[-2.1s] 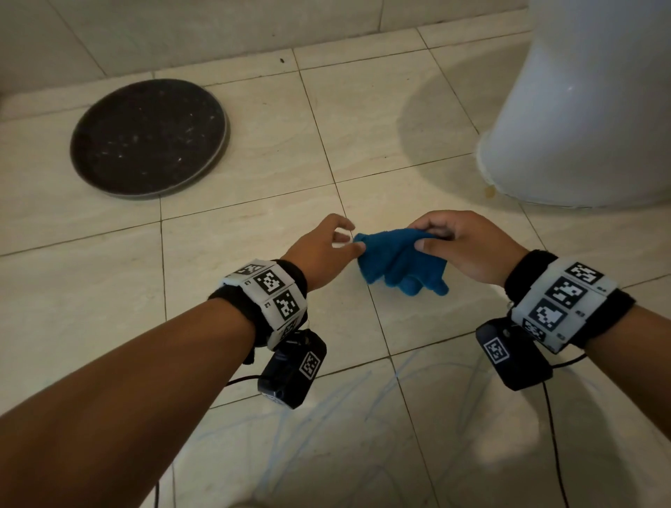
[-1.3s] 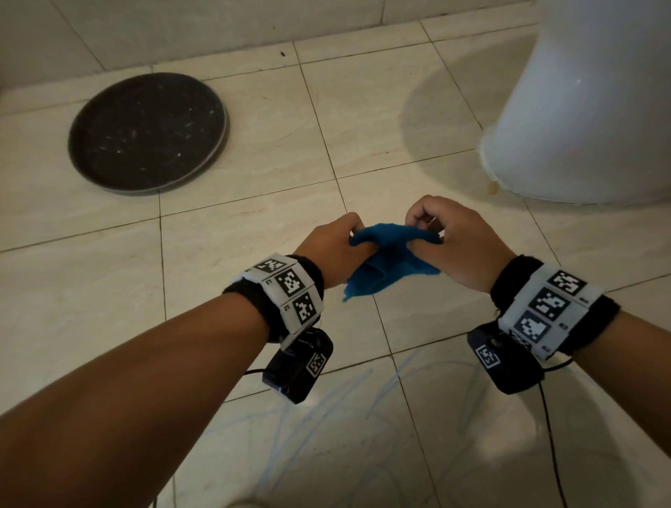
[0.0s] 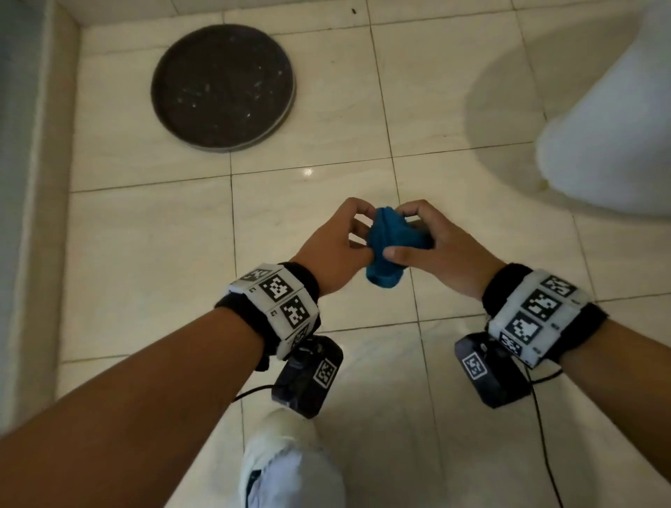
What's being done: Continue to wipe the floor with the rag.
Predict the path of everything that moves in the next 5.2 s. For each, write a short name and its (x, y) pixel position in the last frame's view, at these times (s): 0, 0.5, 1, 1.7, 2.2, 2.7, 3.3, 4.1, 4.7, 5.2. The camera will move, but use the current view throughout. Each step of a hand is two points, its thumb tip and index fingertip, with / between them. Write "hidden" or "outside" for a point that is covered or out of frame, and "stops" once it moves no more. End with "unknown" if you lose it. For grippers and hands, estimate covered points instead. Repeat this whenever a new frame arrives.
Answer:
blue rag: (390, 244) (357, 315) outside (141, 423) (142, 393) (119, 399) (105, 412) (120, 436) (142, 409) (133, 468)
left hand: (375, 250)/(377, 216) (314, 339)/(338, 244) outside (109, 507)/(87, 447) (149, 469)/(88, 409) (149, 466)/(89, 407) (148, 467)/(87, 407) (155, 491)/(91, 427) (160, 494)/(102, 426) (160, 492)/(101, 426)
right hand: (381, 251)/(387, 217) (310, 338)/(284, 208) outside/(100, 483) (145, 431)/(127, 408) (143, 407)/(130, 381) (126, 400)/(104, 392) (111, 413)/(86, 409) (127, 436)/(100, 425) (154, 415)/(132, 401) (143, 465)/(113, 461)

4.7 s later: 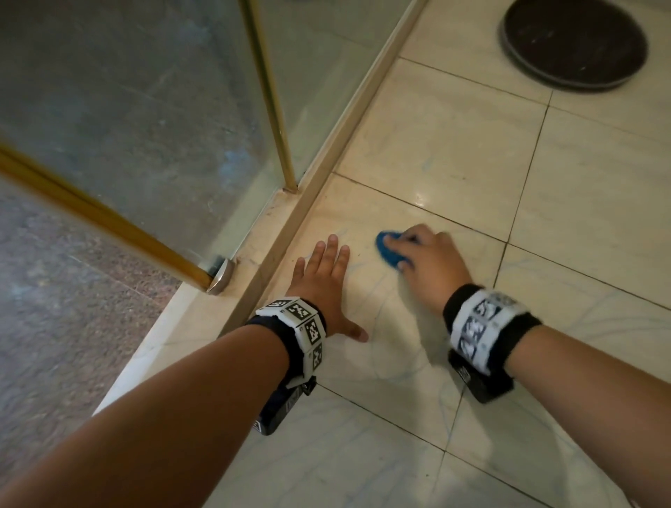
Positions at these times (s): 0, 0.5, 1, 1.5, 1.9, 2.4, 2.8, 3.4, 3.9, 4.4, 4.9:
blue rag: (392, 248) (369, 292) (390, 238) (402, 254) (391, 284) (379, 325) (394, 311) (381, 359) (388, 367) (438, 294) (436, 311)
left hand: (367, 336)/(343, 243) (367, 334)/(343, 242) (366, 336)/(343, 242) (366, 336)/(343, 242) (375, 339)/(353, 240) (366, 374)/(361, 267) (364, 375)/(361, 266) (358, 378)/(361, 267) (356, 381)/(361, 268) (377, 359)/(375, 253) (385, 359)/(385, 252)
right hand: (402, 259)/(385, 237) (380, 294)/(355, 274) (407, 245)/(385, 223) (414, 271)/(392, 242) (404, 292)/(379, 265) (395, 333)/(368, 313) (408, 321)/(383, 300) (397, 374)/(366, 349) (413, 386)/(379, 362) (452, 304)/(430, 278) (450, 333)/(426, 305)

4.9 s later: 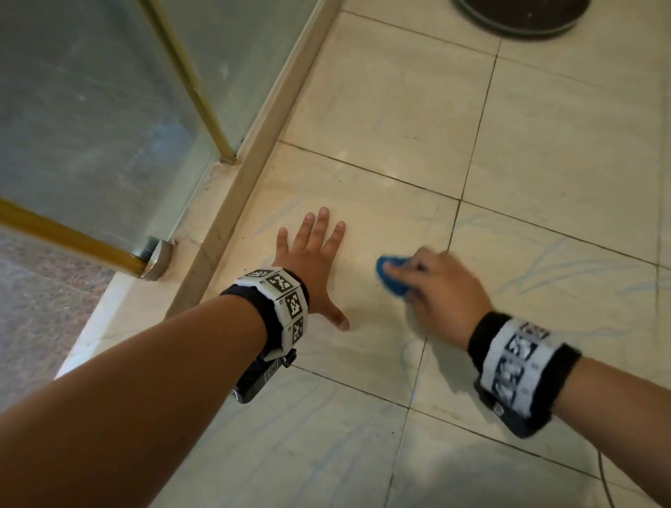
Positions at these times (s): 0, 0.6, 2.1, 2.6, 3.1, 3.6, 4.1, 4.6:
blue rag: (393, 274) (419, 200) (368, 283) (421, 245) (381, 310) (389, 310) (406, 309) (371, 310)
left hand: (346, 328)/(339, 220) (345, 328)/(339, 220) (347, 326)/(339, 220) (344, 338)/(342, 233) (358, 339)/(352, 234) (349, 358)/(348, 250) (348, 359)/(348, 250) (346, 319)/(331, 222)
right hand: (408, 295)/(383, 269) (430, 211)/(415, 183) (388, 292)/(358, 272) (426, 260)/(414, 231) (403, 333)/(374, 309) (411, 322)/(378, 303) (409, 319)/(392, 295) (375, 319)/(356, 292)

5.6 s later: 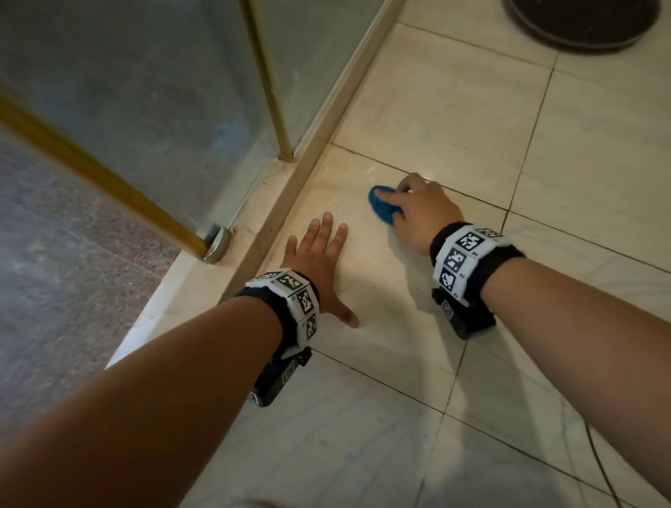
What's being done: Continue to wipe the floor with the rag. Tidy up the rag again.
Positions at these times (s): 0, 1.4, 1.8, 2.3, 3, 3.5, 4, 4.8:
blue rag: (384, 204) (424, 245) (421, 241) (414, 251) (363, 252) (362, 230) (348, 217) (318, 240)
left hand: (355, 323)/(343, 221) (391, 253)/(388, 248) (405, 249)/(407, 222) (405, 262)/(401, 219) (394, 284)/(393, 256) (355, 254)/(372, 203) (355, 237)/(356, 195) (333, 258)/(334, 219)
right hand: (392, 211)/(375, 190) (465, 225)/(457, 221) (454, 214)/(458, 202) (441, 234)/(447, 226) (437, 235)/(438, 200) (410, 251)/(430, 205) stops

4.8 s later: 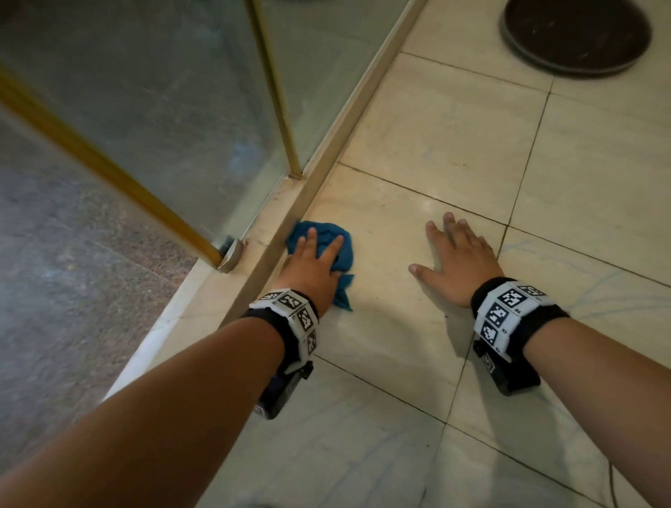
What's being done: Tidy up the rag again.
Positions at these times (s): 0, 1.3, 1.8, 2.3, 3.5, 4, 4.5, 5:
blue rag: (325, 252) (304, 283) (322, 313) (324, 307) (295, 320) (359, 320) (381, 269) (395, 242)
left hand: (338, 270)/(340, 232) (293, 316)/(321, 259) (319, 326)/(341, 292) (323, 319)/(343, 288) (304, 347)/(305, 290) (345, 356)/(379, 301) (383, 284)/(398, 248) (397, 257)/(410, 223)
right hand: (412, 262)/(431, 220) (399, 295)/(416, 238) (400, 296)/(416, 238) (400, 295)/(415, 238) (399, 295)/(416, 238) (400, 295)/(416, 237) (433, 289)/(452, 229) (434, 289)/(458, 229)

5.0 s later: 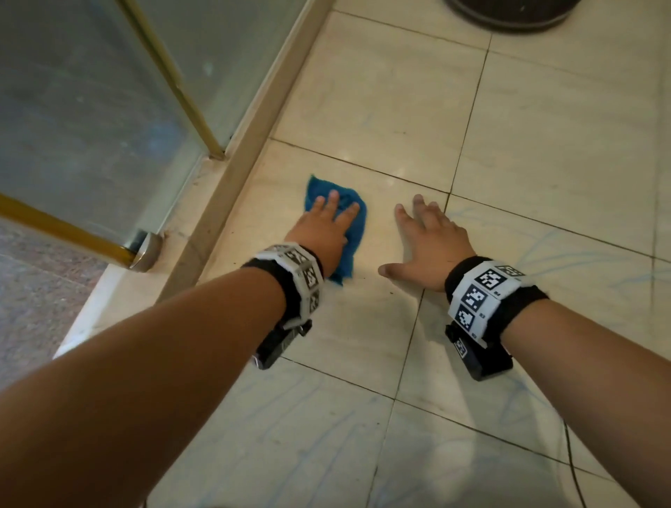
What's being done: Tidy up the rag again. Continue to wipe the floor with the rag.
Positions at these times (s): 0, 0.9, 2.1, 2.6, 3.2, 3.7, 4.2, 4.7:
blue rag: (338, 220) (385, 307) (381, 244) (390, 246) (424, 235) (434, 249) (458, 225) (421, 250)
left hand: (340, 235)/(352, 199) (360, 332)/(405, 308) (358, 274)/(365, 209) (384, 227)/(377, 207) (402, 306)/(389, 217) (401, 310)/(390, 214) (397, 313)/(390, 215) (389, 315)/(394, 214)
right hand: (378, 266)/(400, 201) (418, 243)/(401, 207) (413, 227)/(387, 215) (374, 272)/(382, 207) (406, 263)/(404, 232) (441, 246)/(425, 237) (446, 246)/(441, 226) (431, 251)/(412, 227)

